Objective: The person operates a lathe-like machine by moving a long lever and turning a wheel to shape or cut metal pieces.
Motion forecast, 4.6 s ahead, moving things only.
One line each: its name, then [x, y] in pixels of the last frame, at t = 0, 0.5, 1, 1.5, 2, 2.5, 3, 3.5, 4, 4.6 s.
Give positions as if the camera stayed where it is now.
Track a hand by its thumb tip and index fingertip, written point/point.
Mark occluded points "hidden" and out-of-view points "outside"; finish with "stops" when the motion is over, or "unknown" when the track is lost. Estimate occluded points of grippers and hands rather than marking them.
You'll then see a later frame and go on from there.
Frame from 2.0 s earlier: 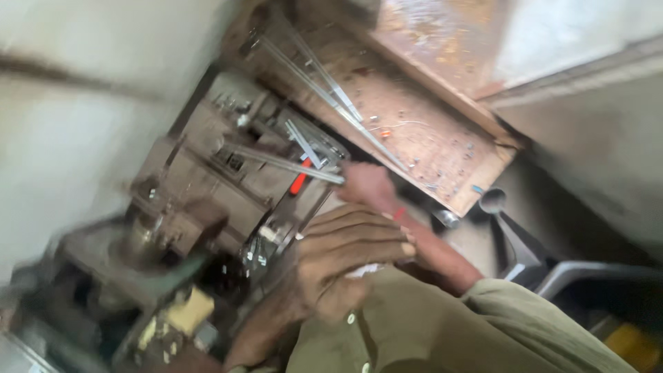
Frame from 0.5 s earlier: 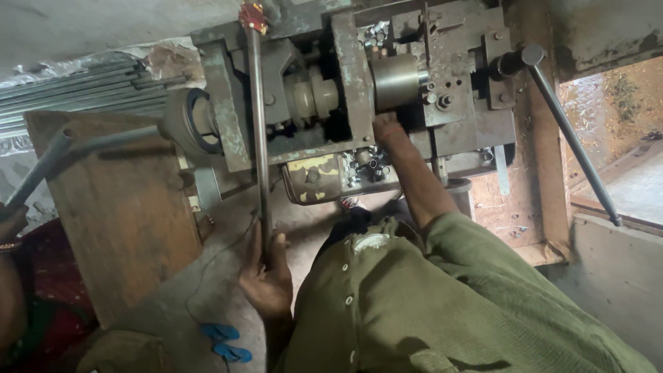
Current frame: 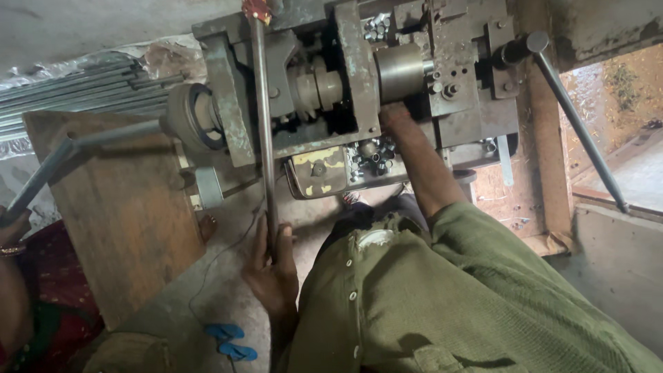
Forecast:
long steel lever with red cloth: [265, 135] [234, 141] [146, 197] [47, 169] [14, 158] outside outside outside [7, 278] [33, 301]
round metal handwheel: [456, 178] [456, 178] [456, 178] [322, 188] [298, 164] [271, 116] [239, 107] [222, 154] [237, 219] [267, 225]
left hand: [285, 231]/[264, 212] [262, 244]/[250, 233] [181, 303]/[178, 289] [28, 274]/[52, 256] [36, 241]/[16, 236] [14, 231]/outside [11, 227]/outside [51, 287]/[27, 279] [92, 365]/[87, 359] outside
right hand: [375, 121]/[370, 106] [379, 164]/[372, 144] [426, 211]/[432, 200] [372, 166]/[370, 163] [358, 146]/[358, 138] [335, 93]/[341, 89] [318, 81]/[320, 81] [313, 124]/[324, 117] [326, 188]/[337, 179] [337, 206]/[350, 196]

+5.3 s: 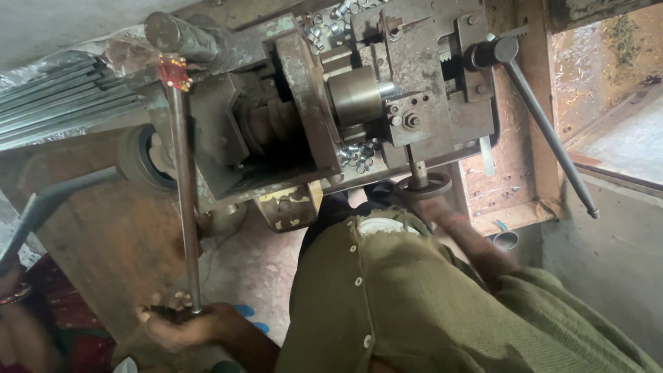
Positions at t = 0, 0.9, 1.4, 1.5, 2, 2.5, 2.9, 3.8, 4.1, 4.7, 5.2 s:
long steel lever with red cloth: [185, 186] [159, 206] [155, 211] [151, 211] [148, 213] [143, 210] [143, 213] [141, 210] [138, 210] stops
round metal handwheel: [423, 184] [427, 171] [422, 170] [419, 169] [414, 169] [412, 168] [414, 167] [418, 168] [415, 168] [414, 168] [407, 170]
left hand: [156, 314]/[144, 306] [136, 346]/[124, 330] [130, 353]/[133, 333] [129, 355]/[129, 335] [131, 360]/[126, 342] [124, 360]/[121, 339] [128, 359]/[125, 340] [125, 352]/[121, 340] [145, 348]/[124, 342] [114, 358]/[120, 341] [119, 355]/[116, 339]
right hand: [400, 204]/[392, 190] [439, 182]/[432, 177] [435, 175]/[434, 171] [410, 176]/[412, 165] [436, 160]/[422, 178] [449, 156]/[428, 171] [455, 151]/[436, 178] [414, 174]/[416, 169] [399, 190]/[397, 181] [423, 182]/[421, 177] [436, 157]/[419, 165]

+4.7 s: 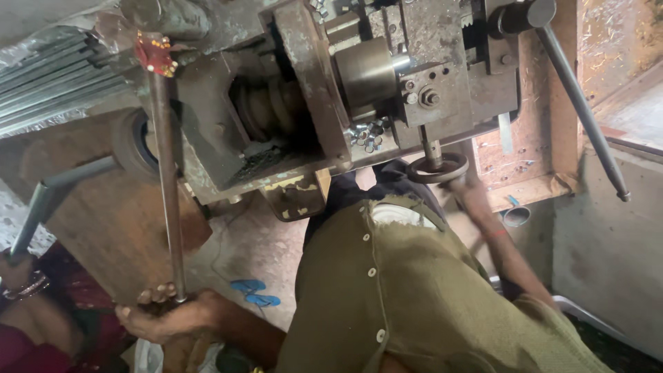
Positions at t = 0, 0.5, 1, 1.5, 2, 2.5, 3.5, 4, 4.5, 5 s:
left hand: [123, 316]/[129, 300] [128, 314]/[124, 297] [132, 313]/[121, 301] [128, 313]/[128, 297] [139, 317]/[136, 298] [129, 312]/[124, 298] [128, 313]/[124, 298] [128, 312]/[125, 298] [131, 313]/[126, 298] [133, 316]/[129, 300]
right hand: [445, 184]/[442, 178] [469, 164]/[446, 167] [484, 158]/[458, 185] [446, 171]/[442, 172] [425, 174]/[426, 169] [416, 174]/[419, 166] [413, 181]/[419, 178] [416, 182]/[413, 172] [413, 187]/[413, 178] [439, 186]/[433, 191]

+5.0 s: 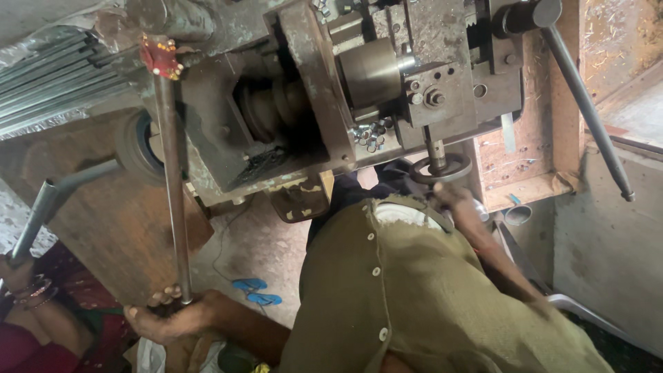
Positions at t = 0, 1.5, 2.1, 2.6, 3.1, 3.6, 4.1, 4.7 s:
long steel lever with red cloth: [174, 180] [169, 175] [179, 181] [177, 181] [179, 183] [179, 183] [195, 179] [192, 177]
left hand: [133, 318]/[129, 302] [142, 309]/[131, 299] [139, 322]/[135, 302] [129, 314]/[137, 300] [138, 317]/[136, 299] [140, 319]/[141, 299] [186, 290]/[160, 303] [175, 297]/[160, 298]
right hand: [439, 185]/[432, 189] [419, 179]/[417, 170] [406, 184]/[413, 177] [423, 190]/[426, 182] [483, 161]/[454, 175] [489, 154]/[463, 182] [424, 167]/[428, 163] [440, 177]/[442, 164]

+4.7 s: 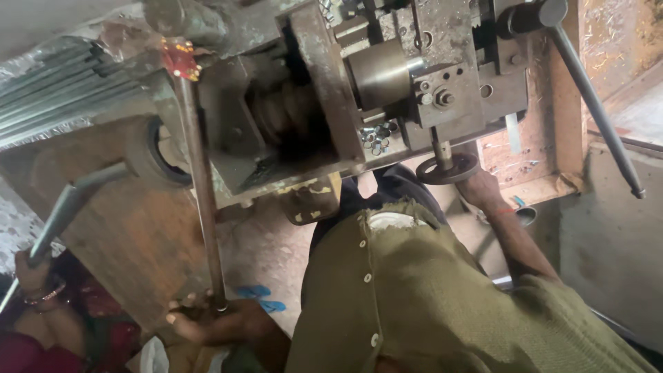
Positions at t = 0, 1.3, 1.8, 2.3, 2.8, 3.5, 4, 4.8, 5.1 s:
long steel lever with red cloth: [201, 184] [190, 191] [187, 190] [189, 186] [190, 185] [192, 187] [188, 187] [200, 184] [194, 186]
left hand: [191, 306]/[175, 308] [188, 300]/[159, 324] [171, 325]/[166, 313] [193, 303]/[160, 322] [186, 301]/[159, 322] [189, 297]/[157, 318] [189, 298]/[161, 319] [211, 295]/[182, 318] [188, 303]/[167, 315]
right hand: [449, 171]/[450, 159] [499, 144]/[474, 172] [426, 171]/[438, 178] [427, 181]/[431, 179] [450, 177]/[452, 162] [497, 149]/[467, 161] [483, 150]/[463, 162] [442, 165]/[432, 165] [430, 180]/[431, 181]

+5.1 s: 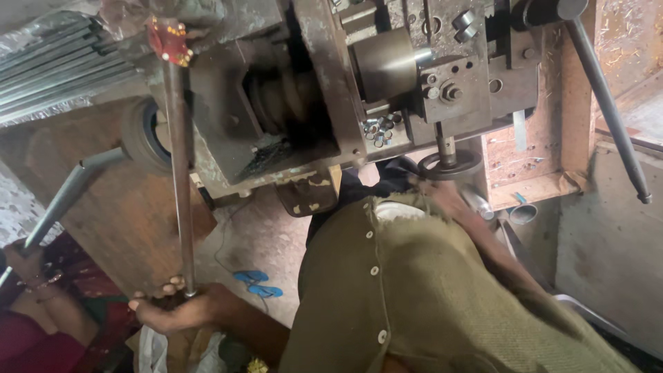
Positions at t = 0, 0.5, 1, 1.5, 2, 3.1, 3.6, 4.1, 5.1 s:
left hand: [168, 288]/[146, 299] [151, 301]/[138, 292] [158, 290]/[141, 292] [168, 284]/[138, 302] [185, 285]/[153, 305] [163, 285]/[135, 303] [169, 288]/[146, 299] [173, 283]/[143, 300] [137, 307]/[146, 290]
right hand: [424, 180]/[425, 181] [450, 170]/[441, 179] [496, 151]/[467, 175] [418, 168]/[424, 164] [433, 169]/[437, 159] [494, 152]/[462, 158] [452, 170]/[446, 179] [432, 186]/[431, 189] [467, 165]/[453, 175]

